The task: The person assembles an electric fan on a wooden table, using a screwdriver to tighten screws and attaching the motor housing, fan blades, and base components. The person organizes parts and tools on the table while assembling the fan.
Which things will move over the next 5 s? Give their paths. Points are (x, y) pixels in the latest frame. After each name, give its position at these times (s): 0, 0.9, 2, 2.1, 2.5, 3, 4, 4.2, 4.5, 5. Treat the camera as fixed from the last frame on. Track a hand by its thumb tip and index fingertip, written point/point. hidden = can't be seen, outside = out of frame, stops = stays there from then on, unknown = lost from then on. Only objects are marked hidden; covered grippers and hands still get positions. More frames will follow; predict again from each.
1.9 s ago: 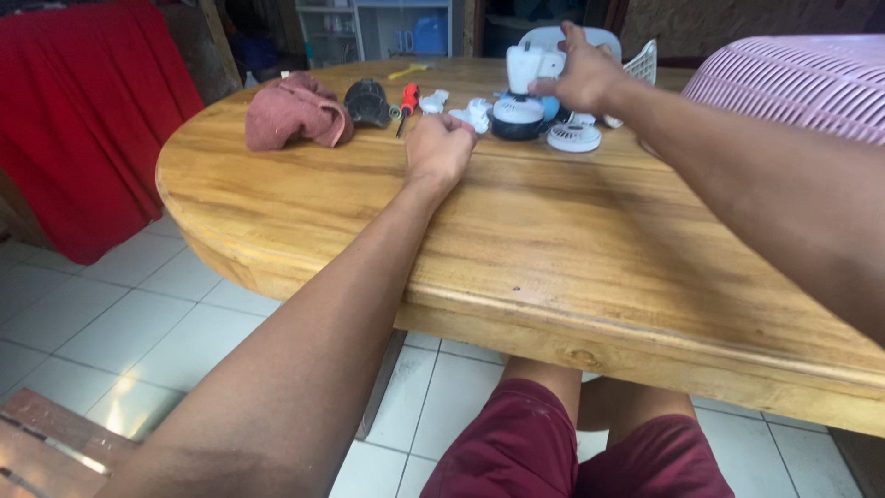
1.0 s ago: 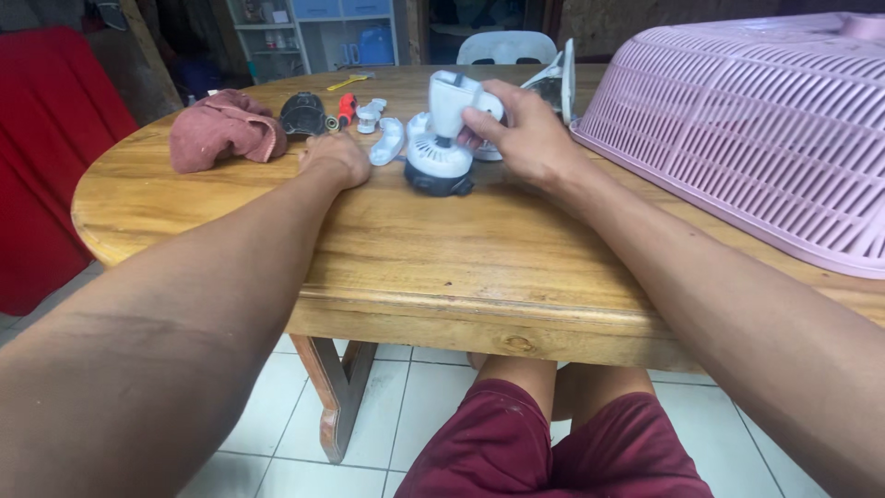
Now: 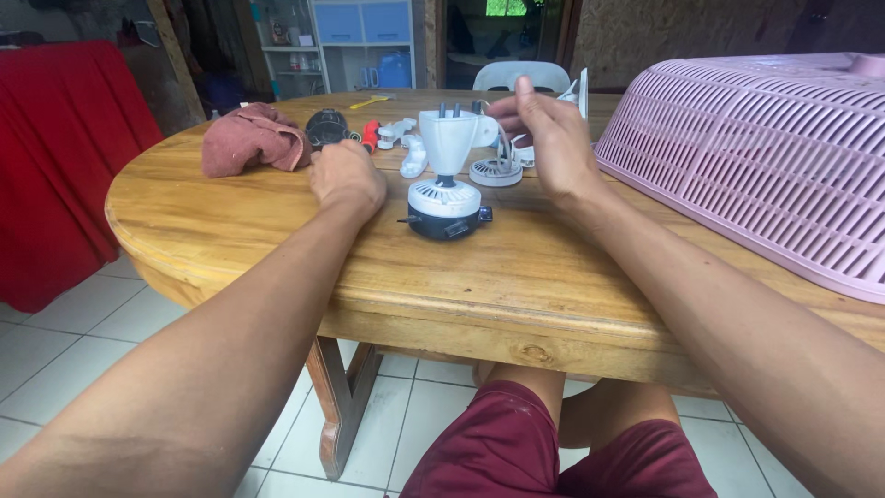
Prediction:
white and black fan motor assembly: (445, 177) (445, 177) (445, 177) (445, 177) (445, 177) (435, 175) (423, 164) (397, 206) stops
red-handled screwdriver: (371, 136) (371, 136) (570, 92) (575, 97) (582, 142) hidden hidden hidden (621, 188) hidden
flat white plastic fan arm: (413, 155) (413, 155) (413, 155) (413, 155) (413, 155) (413, 155) (413, 155) (413, 155) (413, 155) (378, 174)
left hand: (363, 165)/(350, 162) (363, 162)/(353, 169) (495, 54)/(488, 62) (481, 51)/(474, 44) (415, 131)/(408, 110) (448, 221)/(440, 170) (386, 177)/(398, 153) (367, 162)/(383, 161) (365, 156)/(380, 157) (365, 154)/(381, 146)
right hand: (525, 80)/(492, 115) (526, 135)/(523, 143) (524, 95)/(520, 75) (534, 96)/(534, 86) (576, 161)/(592, 154) (557, 166)/(564, 163) (452, 178)/(452, 157) (450, 164)/(452, 151) (449, 169)/(448, 153) (453, 152)/(454, 147)

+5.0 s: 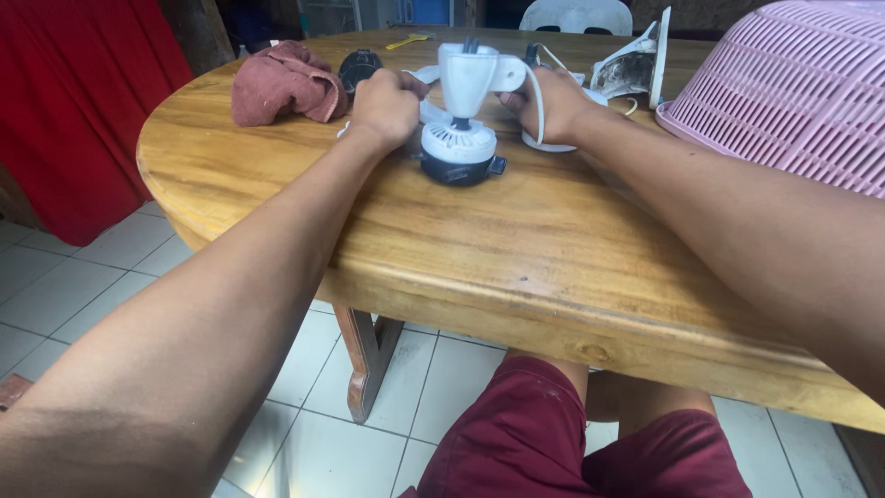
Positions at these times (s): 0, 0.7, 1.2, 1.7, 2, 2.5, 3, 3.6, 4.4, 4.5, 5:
white plastic fan arm with knob ends: (425, 75) (425, 75) (425, 75) (425, 75) (419, 71) (414, 79) (396, 69) (325, 129) (335, 134) stops
flat white plastic fan arm: (429, 112) hidden hidden hidden (342, 115) stops
left hand: (408, 94)/(424, 87) (459, 111)/(460, 109) (439, 100)/(439, 93) (397, 83)/(398, 82) (387, 85)/(376, 85) (395, 86)/(371, 91) (385, 100)/(361, 112) (308, 158)/(277, 153) (448, 156)/(460, 145) (456, 163)/(470, 148) (443, 134)/(461, 130)
right hand: (504, 98)/(504, 93) (502, 110)/(502, 111) (505, 102)/(495, 97) (500, 116)/(501, 107) (481, 101)/(481, 95) (497, 100)/(494, 97) (531, 104)/(528, 103) (550, 127)/(547, 124) (527, 186)/(527, 183) (526, 181)/(524, 172) (546, 104)/(544, 94)

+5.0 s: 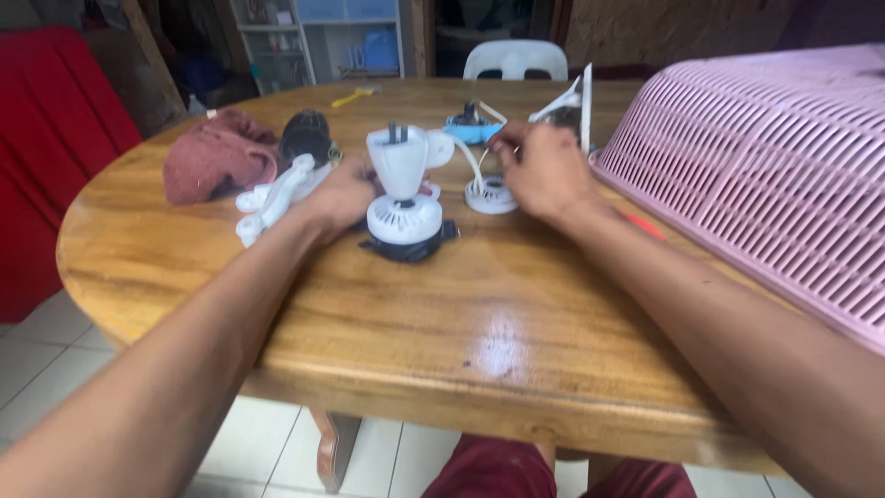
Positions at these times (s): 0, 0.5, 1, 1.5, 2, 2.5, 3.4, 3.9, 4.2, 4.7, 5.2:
blue and black fan switch plate: (470, 127) (467, 113) (468, 110) (480, 109) (484, 125) (482, 121) (480, 114) (532, 90) (554, 75) (471, 116) (476, 122)
white fan clip base: (570, 113) (570, 113) (570, 113) (570, 113) (570, 113) (570, 113) (570, 113) (607, 94) (621, 82) (595, 69) (595, 69)
white plastic swivel joint: (530, 156) (530, 156) (530, 156) (530, 156) (530, 156) (530, 156) (530, 156) (563, 155) stops
left hand: (404, 184)/(421, 178) (407, 194)/(418, 185) (413, 185)/(415, 188) (416, 181)/(417, 185) (389, 177)/(388, 163) (385, 180)/(388, 167) (365, 176)/(381, 164) (367, 181)/(391, 172) (366, 182)/(389, 174) (360, 179)/(381, 174) (363, 171)/(376, 166)
right hand: (502, 150)/(499, 140) (468, 142)/(459, 115) (477, 154)/(455, 119) (502, 114)/(494, 105) (503, 112)/(490, 110) (453, 137)/(447, 131) (458, 149)/(481, 97) (517, 118)/(533, 96) (539, 97)/(567, 84) (470, 164)/(461, 125) (534, 122)/(530, 121)

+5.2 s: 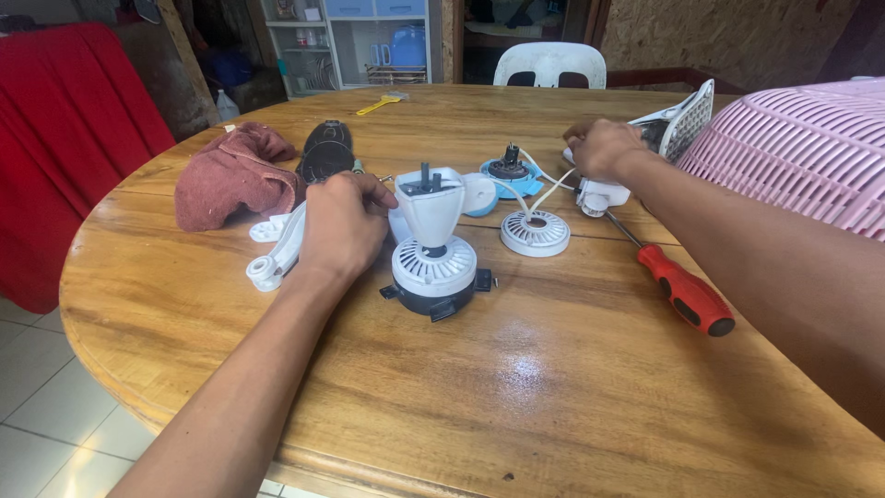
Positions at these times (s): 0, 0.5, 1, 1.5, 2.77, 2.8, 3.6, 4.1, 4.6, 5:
white plastic fan arm with knob ends: (285, 245) (285, 245) (285, 245) (285, 245) (285, 245) (285, 245) (241, 264) (206, 224) stops
flat white plastic fan arm: (271, 227) (271, 227) (271, 227) (271, 227) (271, 227) (271, 227) (306, 201) (240, 218) stops
dark translucent fan blade: (326, 151) (326, 151) (326, 151) (326, 151) (313, 106) (310, 108) (333, 141) stops
small white plastic knob: (570, 152) (583, 136) (541, 146) hidden hidden hidden hidden hidden (519, 158) (519, 158)
left hand: (373, 208)/(388, 202) (344, 183)/(371, 176) (336, 174)/(351, 166) (312, 170)/(306, 161) (294, 97)/(299, 108) (287, 92)/(296, 103) (304, 218)/(297, 196) (341, 175)/(347, 171) (370, 162)/(376, 162) (343, 166)/(347, 163)
right hand: (573, 144)/(567, 140) (571, 150)/(585, 151) (555, 139)/(554, 136) (523, 152)/(517, 147) unknown

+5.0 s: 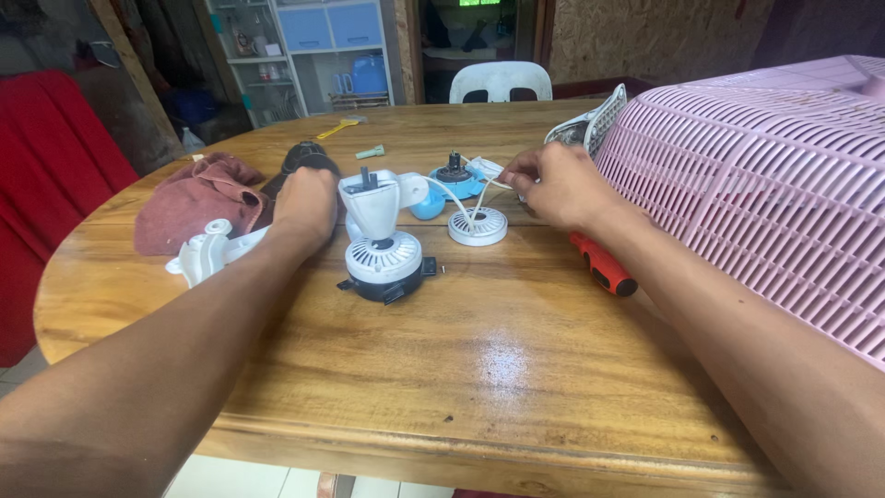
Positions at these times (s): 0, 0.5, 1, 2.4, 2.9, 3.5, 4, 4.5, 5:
white and black fan motor assembly: (380, 239) (380, 239) (380, 239) (380, 239) (380, 239) (388, 222) (381, 203) (384, 192) (383, 193)
left hand: (322, 194)/(324, 191) (325, 219)/(326, 213) (307, 228)/(306, 226) (414, 231)/(401, 223) (291, 220)/(292, 214) (409, 263)/(367, 238) (387, 203)/(396, 193) (368, 198)/(398, 182) (356, 183)/(391, 173)
right hand: (508, 179)/(507, 175) (500, 213)/(491, 204) (497, 224)/(508, 211) (431, 255)/(433, 230) (443, 245)/(447, 225) (448, 259)/(443, 241) (434, 231)/(440, 217) (417, 195)/(422, 182) (411, 203)/(419, 190)

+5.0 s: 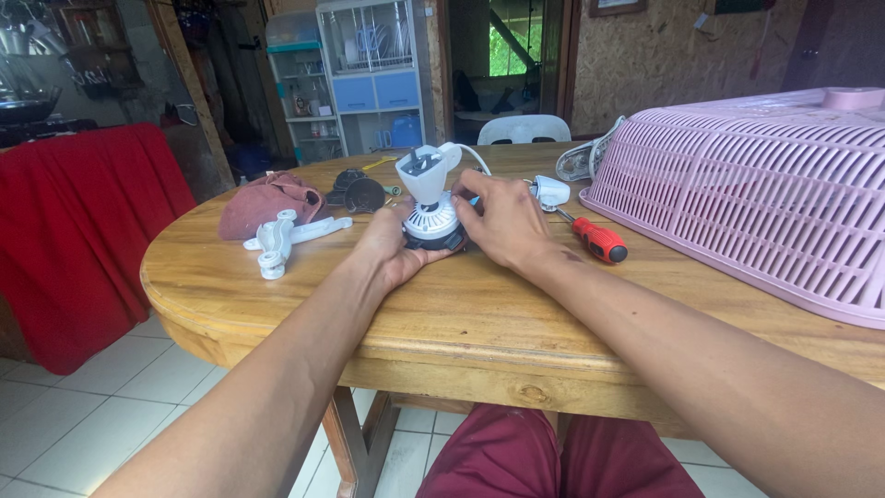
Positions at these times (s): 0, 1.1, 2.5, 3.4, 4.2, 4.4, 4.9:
white and black fan motor assembly: (429, 205) (435, 202) (448, 203) stops
left hand: (409, 197)/(434, 192) (401, 189)/(429, 187) (426, 187)/(446, 183) (407, 189)/(449, 198) (409, 204)/(445, 203) stops
right hand: (457, 203)/(461, 195) (476, 256)/(474, 251) (461, 210)/(461, 223) (443, 233)/(459, 191) (450, 215)/(457, 191) (448, 215)/(462, 195) (437, 231)/(475, 183)

